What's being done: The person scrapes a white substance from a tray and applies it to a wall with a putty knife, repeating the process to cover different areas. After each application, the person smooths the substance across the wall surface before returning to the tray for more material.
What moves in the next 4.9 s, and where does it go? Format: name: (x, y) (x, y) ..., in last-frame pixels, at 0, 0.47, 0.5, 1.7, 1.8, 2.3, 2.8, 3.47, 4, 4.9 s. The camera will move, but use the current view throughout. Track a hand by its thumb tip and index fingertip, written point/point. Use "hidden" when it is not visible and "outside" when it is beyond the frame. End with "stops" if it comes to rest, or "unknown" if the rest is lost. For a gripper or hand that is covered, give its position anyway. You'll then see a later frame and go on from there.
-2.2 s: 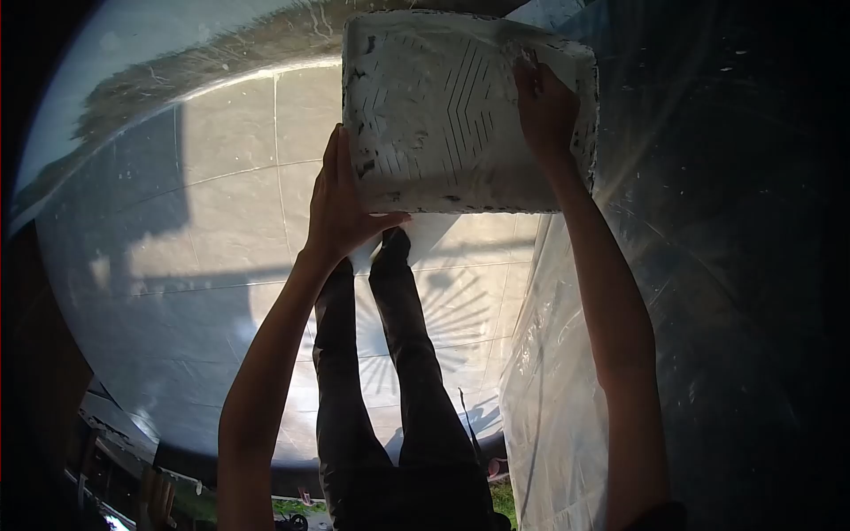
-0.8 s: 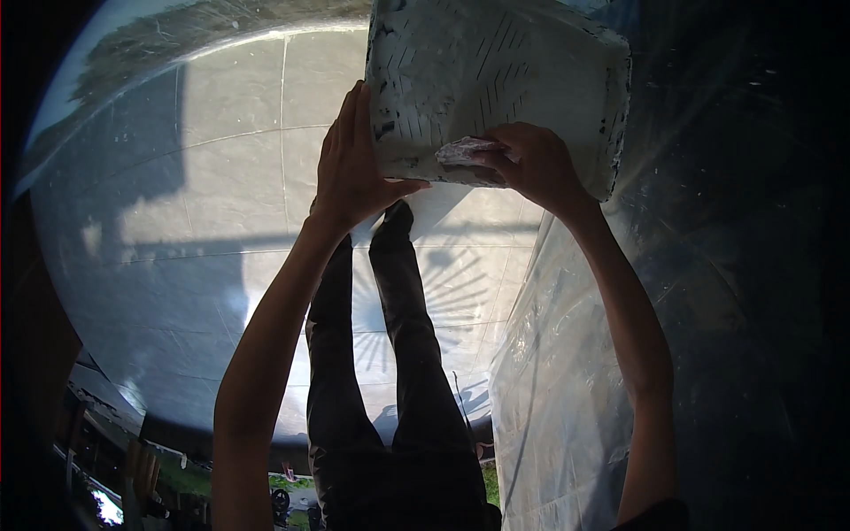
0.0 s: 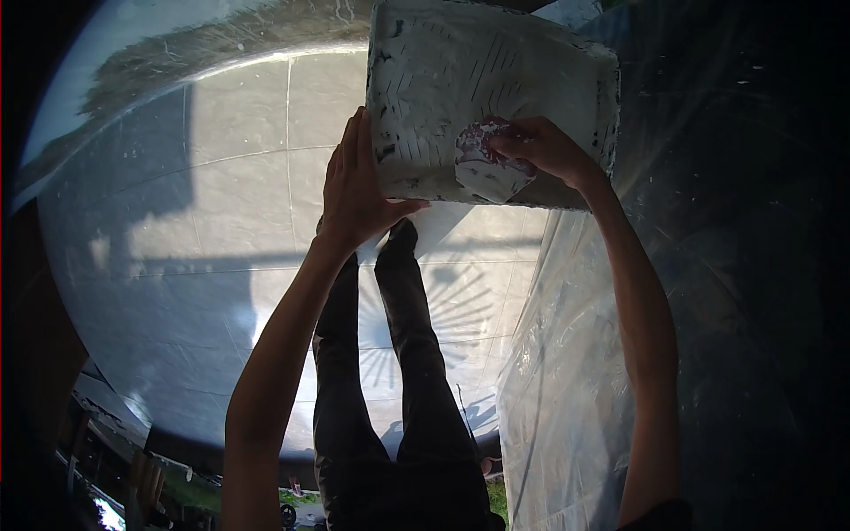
red plaster-covered putty knife: (491, 161) (562, 107) (577, 97) hidden hidden hidden hidden hidden hidden hidden
left hand: (423, 203)/(366, 110) (416, 162)/(356, 65) (416, 151)/(354, 52) unknown
right hand: (488, 145)/(487, 142) (576, 76)/(545, 82) (592, 66)/(558, 71) unknown

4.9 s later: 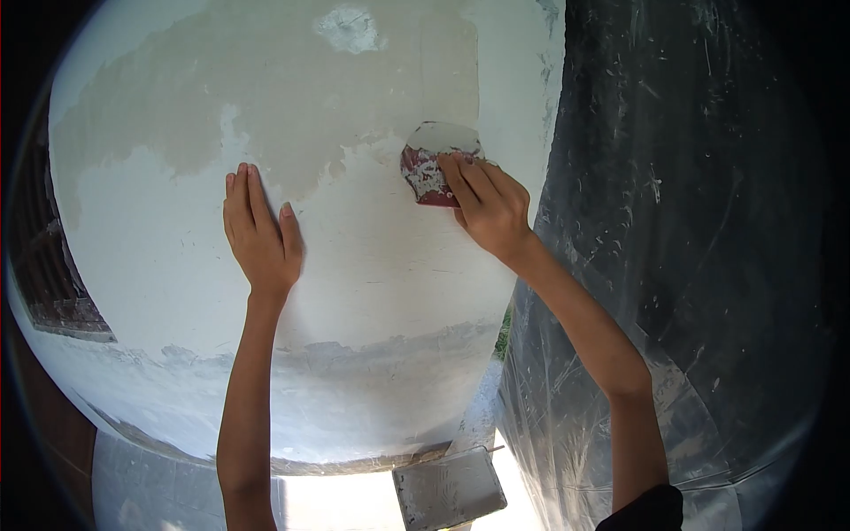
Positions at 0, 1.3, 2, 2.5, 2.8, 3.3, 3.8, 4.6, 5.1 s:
red plaster-covered putty knife: (438, 163) (429, 66) (431, 145) (422, 108) (520, 52) (516, 66) (506, 55) (435, 76) (453, 41)
right hand: (462, 172)/(447, 158) (451, 86)/(430, 61) (451, 163)/(425, 143) (425, 112)/(434, 101) (530, 43)/(532, 46) (515, 64)/(533, 58) (519, 48)/(535, 44) (446, 69)/(451, 60) (466, 33)/(476, 26)

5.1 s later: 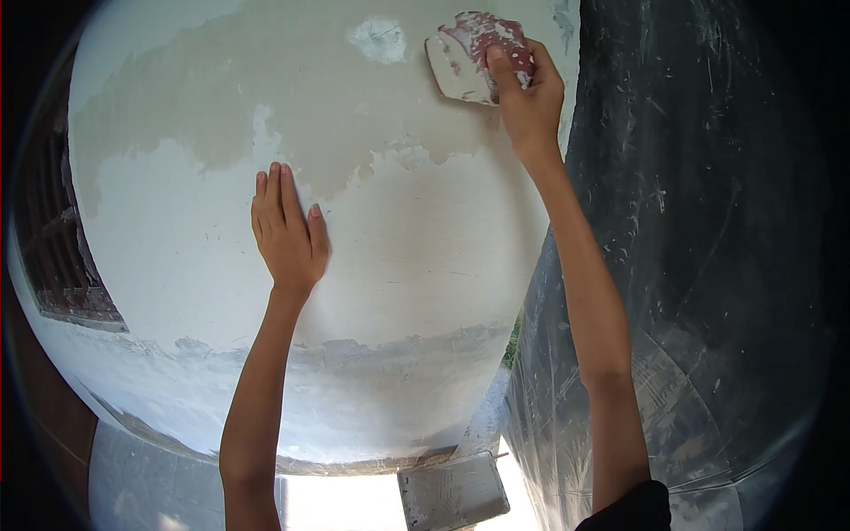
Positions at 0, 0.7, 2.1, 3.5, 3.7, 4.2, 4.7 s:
red plaster-covered putty knife: (477, 57) (430, 94) (519, 67) (522, 60) (443, 122) (463, 93) (544, 74)
right hand: (490, 51)/(498, 44) (435, 85)/(447, 73) (535, 63)/(551, 58) (525, 58)/(543, 53) (449, 113)/(454, 96) (471, 83)/(484, 78) (543, 64)/(562, 73)

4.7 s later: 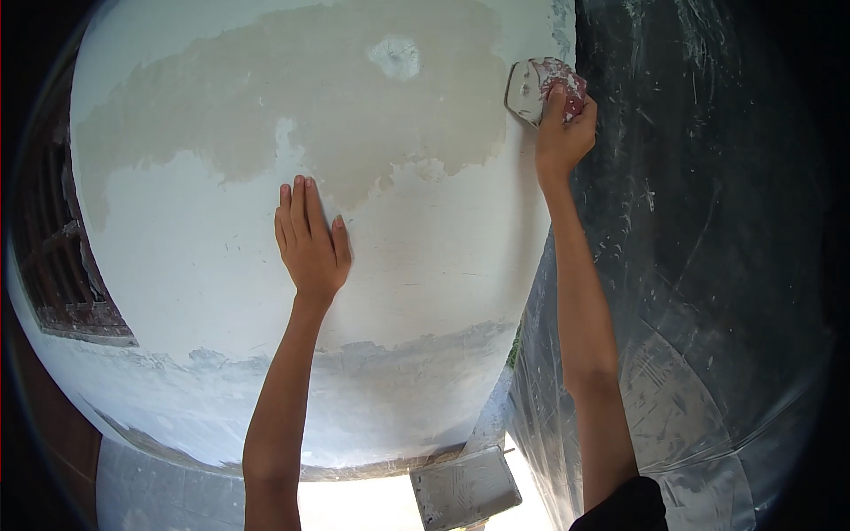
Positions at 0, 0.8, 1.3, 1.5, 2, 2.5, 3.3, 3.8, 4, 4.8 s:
red plaster-covered putty knife: (545, 90) (530, 160) (477, 422) (483, 463) (482, 480) (479, 479) (458, 504) (458, 513) (461, 510) (469, 500)
left hand: (332, 219)/(309, 181) (333, 218)/(312, 181) (409, 428)/(401, 405) (422, 474)/(414, 455) outside/(417, 513) stops
right hand: (544, 82)/(560, 88) (550, 159)/(552, 163) (485, 419)/(488, 418) (486, 462)/(492, 456) (481, 484)/(487, 478) (479, 479)/(485, 473) (466, 505)/(462, 503) (463, 512)/(460, 508) (462, 509)/(457, 503) (465, 494)/(464, 493)

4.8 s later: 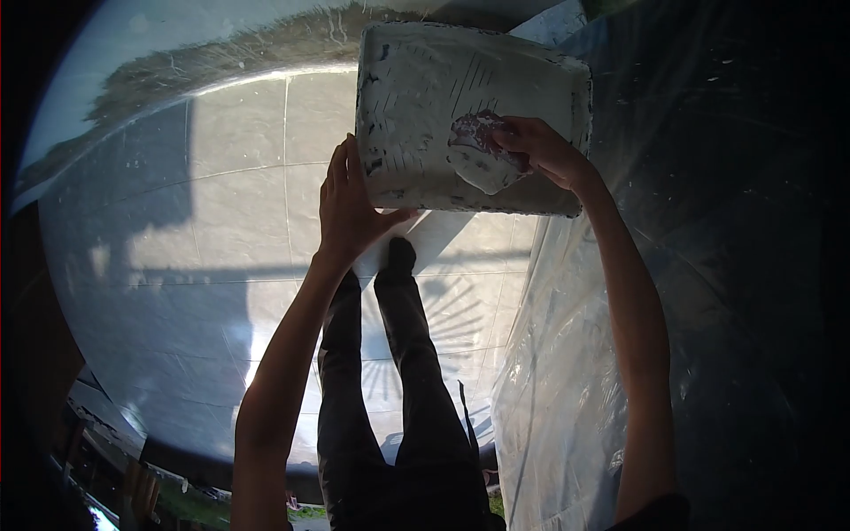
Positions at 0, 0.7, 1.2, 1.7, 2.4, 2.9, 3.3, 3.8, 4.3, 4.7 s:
red plaster-covered putty knife: (486, 151) (722, 30) hidden hidden hidden hidden hidden hidden hidden hidden
left hand: (409, 209)/(351, 135) (345, 77)/outside unknown

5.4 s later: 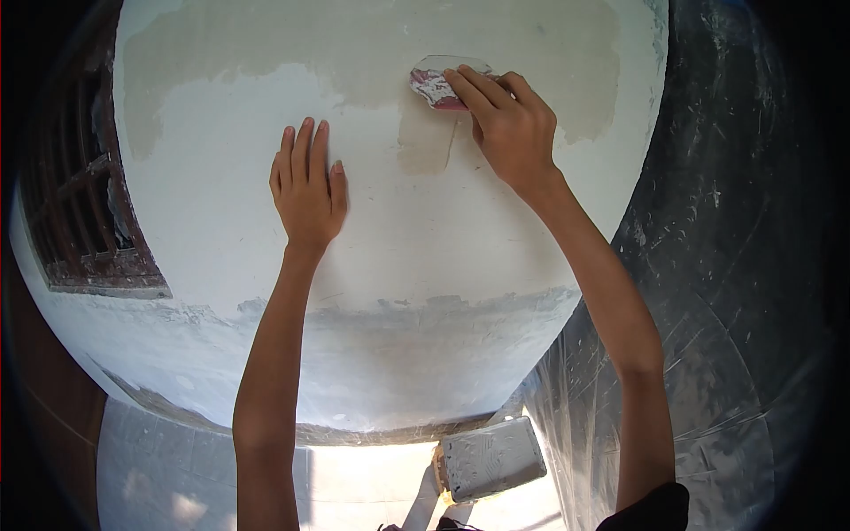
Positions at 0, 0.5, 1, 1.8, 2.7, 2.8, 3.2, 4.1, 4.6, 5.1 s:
red plaster-covered putty knife: (446, 82) (445, 214) (461, 120) (406, 149) (508, 100) (577, 98) (452, 128) (577, 97) (557, 83) (467, 52)
right hand: (478, 108)/(454, 81) (471, 213)/(450, 198) (482, 137)/(464, 118) (426, 164)/(411, 141) (514, 99)/(532, 103) (559, 90)/(569, 98) (449, 124)/(478, 133) (575, 83)/(577, 99) (548, 70)/(556, 88) (470, 47)/(492, 65)

